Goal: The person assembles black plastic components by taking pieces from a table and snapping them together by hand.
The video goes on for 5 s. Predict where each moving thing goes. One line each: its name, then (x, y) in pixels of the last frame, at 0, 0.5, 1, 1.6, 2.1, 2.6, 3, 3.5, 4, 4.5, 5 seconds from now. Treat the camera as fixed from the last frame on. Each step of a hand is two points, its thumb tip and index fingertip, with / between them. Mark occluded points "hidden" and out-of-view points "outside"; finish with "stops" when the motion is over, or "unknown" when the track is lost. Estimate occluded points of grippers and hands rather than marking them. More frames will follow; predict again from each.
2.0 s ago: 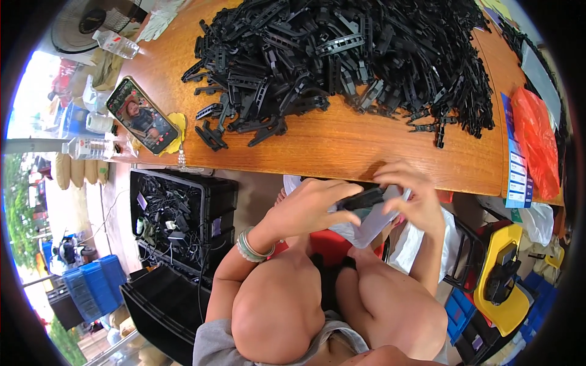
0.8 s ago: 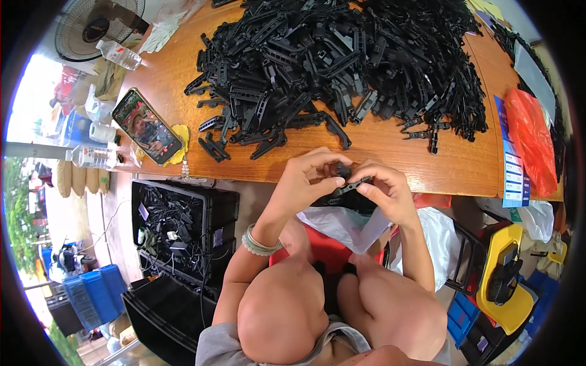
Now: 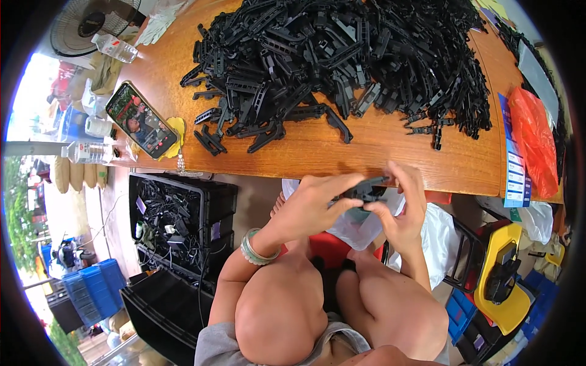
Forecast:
curved black plastic housing: (338, 124) (338, 124) (337, 119) (344, 152) (358, 174) (364, 186) hidden hidden hidden hidden hidden
thin black plastic lever: (420, 130) (420, 130) (420, 130) (368, 165) (369, 180) (371, 189) hidden hidden hidden hidden hidden
curved black plastic housing: (305, 113) (305, 113) (305, 113) (305, 113) (305, 113) (305, 113) (305, 113) (324, 136) (360, 156) (360, 178) (355, 188)
thin black plastic lever: hidden hidden hidden (416, 117) (416, 117) (416, 117) (416, 117) (387, 142) (367, 174) (367, 186) (363, 191)
left hand: (356, 201)/(364, 177) (360, 207)/(369, 186) (347, 142)/(344, 128) (333, 156)/(336, 152) (359, 188)/(363, 167) (359, 196)/(366, 177) (321, 146)/(323, 127) (322, 146)/(319, 135) (342, 155)/(351, 147) (355, 190)/(360, 167) (354, 200)/(359, 180)
right hand: (371, 196)/(381, 175) (372, 202)/(379, 187) (421, 140)/(425, 131) (370, 171)/(368, 151) (370, 181)/(374, 171) (370, 190)/(379, 176) (380, 193)/(382, 178) (393, 147)/(395, 137) (372, 179)/(370, 168) (369, 182)/(376, 163) (366, 198)/(371, 179)

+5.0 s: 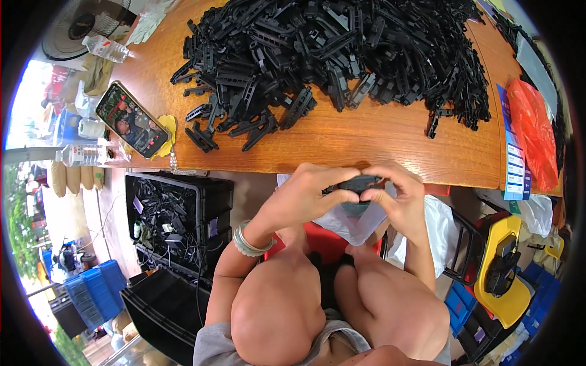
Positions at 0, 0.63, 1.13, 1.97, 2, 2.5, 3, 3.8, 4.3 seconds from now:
curved black plastic housing: (297, 107) (299, 99) (347, 148) (356, 170) (358, 164) (363, 176) (362, 185) (365, 193) hidden
thin black plastic lever: (432, 125) (428, 132) (375, 177) (377, 183) (378, 183) (370, 185) (366, 190) (369, 198) hidden
left hand: (352, 196)/(358, 174) (310, 117)/(303, 105) (342, 150)/(345, 139) (355, 171)/(366, 159) (353, 168)/(365, 157) (360, 194)/(366, 166) (359, 198)/(366, 178) (361, 208)/(367, 183) (261, 139)/(250, 132)
right hand: (365, 193)/(370, 174) (422, 132)/(432, 121) (381, 180)/(380, 168) (384, 185)/(381, 176) (381, 186)/(380, 176) (370, 188)/(375, 175) (371, 192)/(375, 175) (368, 200)/(374, 185) (428, 142)/(427, 132)

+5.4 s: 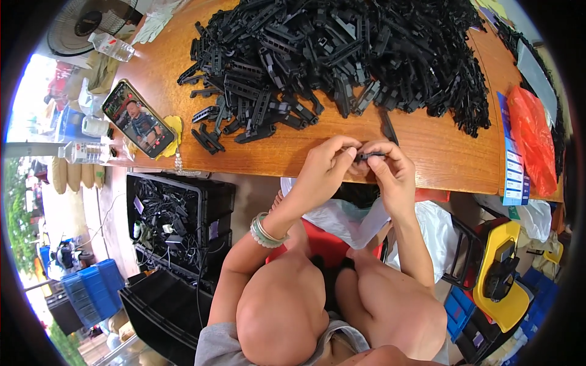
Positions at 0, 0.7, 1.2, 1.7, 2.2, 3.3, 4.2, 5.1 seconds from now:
curved black plastic housing: (388, 127) (383, 150) (380, 175) (386, 196) hidden hidden hidden hidden
thin black plastic lever: (368, 156) (394, 179) (390, 185) (391, 201) hidden hidden hidden hidden
bunch of black plastic parts: hidden (405, 91) (405, 91) (405, 91) (405, 91) (416, 128) (410, 111) (410, 111)
curved black plastic housing: hidden hidden hidden hidden hidden hidden (362, 161) (381, 203)
thin black plastic lever: hidden hidden hidden hidden hidden hidden (394, 167) (386, 208)
left hand: (349, 152)/(353, 149) (381, 154)/(381, 145) (377, 189)/(381, 170) (375, 209)/(380, 187) (359, 215)/(359, 192) (391, 144)/(411, 116) (343, 152)/(353, 152) (372, 215)/(381, 192)
right hand: (367, 162)/(363, 156) (406, 175)/(405, 169) (388, 185)/(392, 181) (383, 200)/(393, 185) (451, 139)/(454, 126) (439, 124)/(446, 116) (402, 179)/(405, 170) (382, 208)/(390, 193)

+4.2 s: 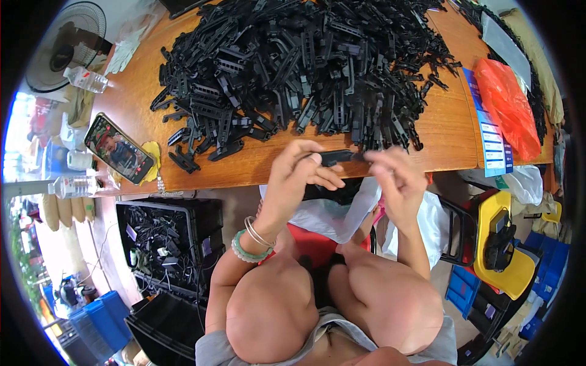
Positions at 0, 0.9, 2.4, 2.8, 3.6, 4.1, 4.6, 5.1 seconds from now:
curved black plastic housing: (331, 157) (356, 195) hidden hidden hidden hidden hidden hidden
thin black plastic lever: (364, 158) (363, 199) hidden hidden hidden hidden hidden hidden
curved black plastic housing: hidden hidden (308, 127) (302, 119) (316, 150) (311, 177) (319, 184) (336, 192)
thin black plastic lever: hidden hidden hidden (367, 89) (333, 158) (330, 185) (323, 187) (341, 197)
left hand: (312, 151)/(322, 150) (349, 208)/(354, 185) (319, 122)/(316, 120) (292, 115)/(299, 121) (311, 159)/(318, 149) (312, 185)/(315, 170) (316, 194)/(316, 179) (333, 199)/(334, 178)
right hand: (374, 168)/(376, 160) (359, 199)/(365, 184) (361, 111)/(370, 107) (369, 97)/(373, 86) (332, 164)/(334, 156) (333, 185)/(343, 163) (330, 193)/(335, 177) (344, 201)/(345, 186)

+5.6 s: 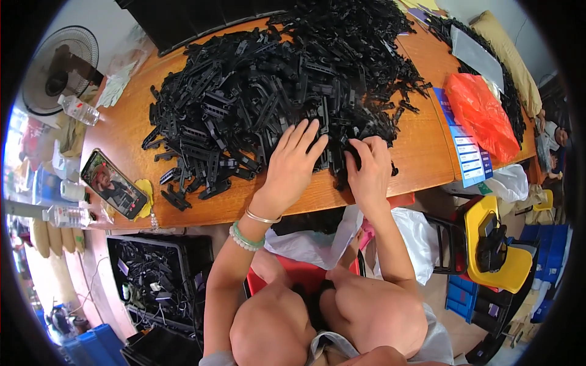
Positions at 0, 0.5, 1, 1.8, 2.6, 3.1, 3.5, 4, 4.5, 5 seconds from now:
curved black plastic housing: hidden (302, 166) (316, 187) (332, 210) hidden hidden hidden hidden hidden hidden
thin black plastic lever: hidden (369, 157) (321, 221) (335, 217) hidden hidden hidden hidden hidden hidden
curved black plastic housing: hidden hidden hidden hidden (301, 166) (296, 175) (284, 185) (311, 187) (329, 206) (334, 209)
thin black plastic lever: hidden hidden hidden hidden hidden (338, 163) (344, 161) (324, 205) (342, 210) (339, 213)
left hand: (306, 156)/(324, 136) (307, 164)/(312, 159) (315, 195)/(326, 187) (323, 224)/(324, 201) (303, 166)/(299, 160) (295, 180)/(287, 174) (290, 184)/(283, 178) (296, 185)/(306, 187) (331, 224)/(331, 198) (330, 222)/(331, 199)
right hand: (350, 153)/(353, 142) (358, 163)/(365, 156) (335, 215)/(334, 208) (335, 218)/(335, 197) (333, 185)/(333, 178) (331, 156)/(335, 154) (337, 154)/(340, 151) (334, 209)/(326, 199) (337, 210)/(340, 194) (336, 210)/(339, 200)

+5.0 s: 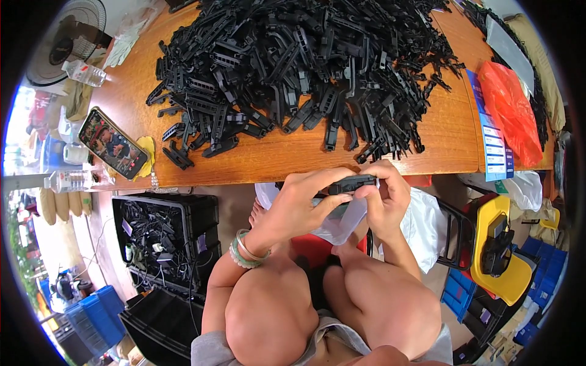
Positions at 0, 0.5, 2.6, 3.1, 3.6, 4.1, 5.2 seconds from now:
curved black plastic housing: hidden hidden (358, 183) (341, 191) hidden hidden hidden
thin black plastic lever: hidden hidden (363, 192) (348, 196) hidden hidden hidden
curved black plastic housing: hidden hidden hidden hidden (340, 119) (345, 161) (358, 190)
thin black plastic lever: hidden hidden hidden hidden (410, 159) (390, 184) (364, 194)
left hand: (346, 197)/(350, 172) (335, 134)/(331, 129) (342, 196)/(350, 166) (337, 194)/(346, 173) (342, 140)/(336, 136) (332, 161)/(346, 153) (350, 205)/(351, 181)
right hand: (354, 184)/(359, 174) (381, 153)/(383, 143) (366, 179)/(376, 163) (351, 198)/(354, 180) (406, 152)/(410, 142) (373, 190)/(371, 177) (362, 193)/(366, 176)

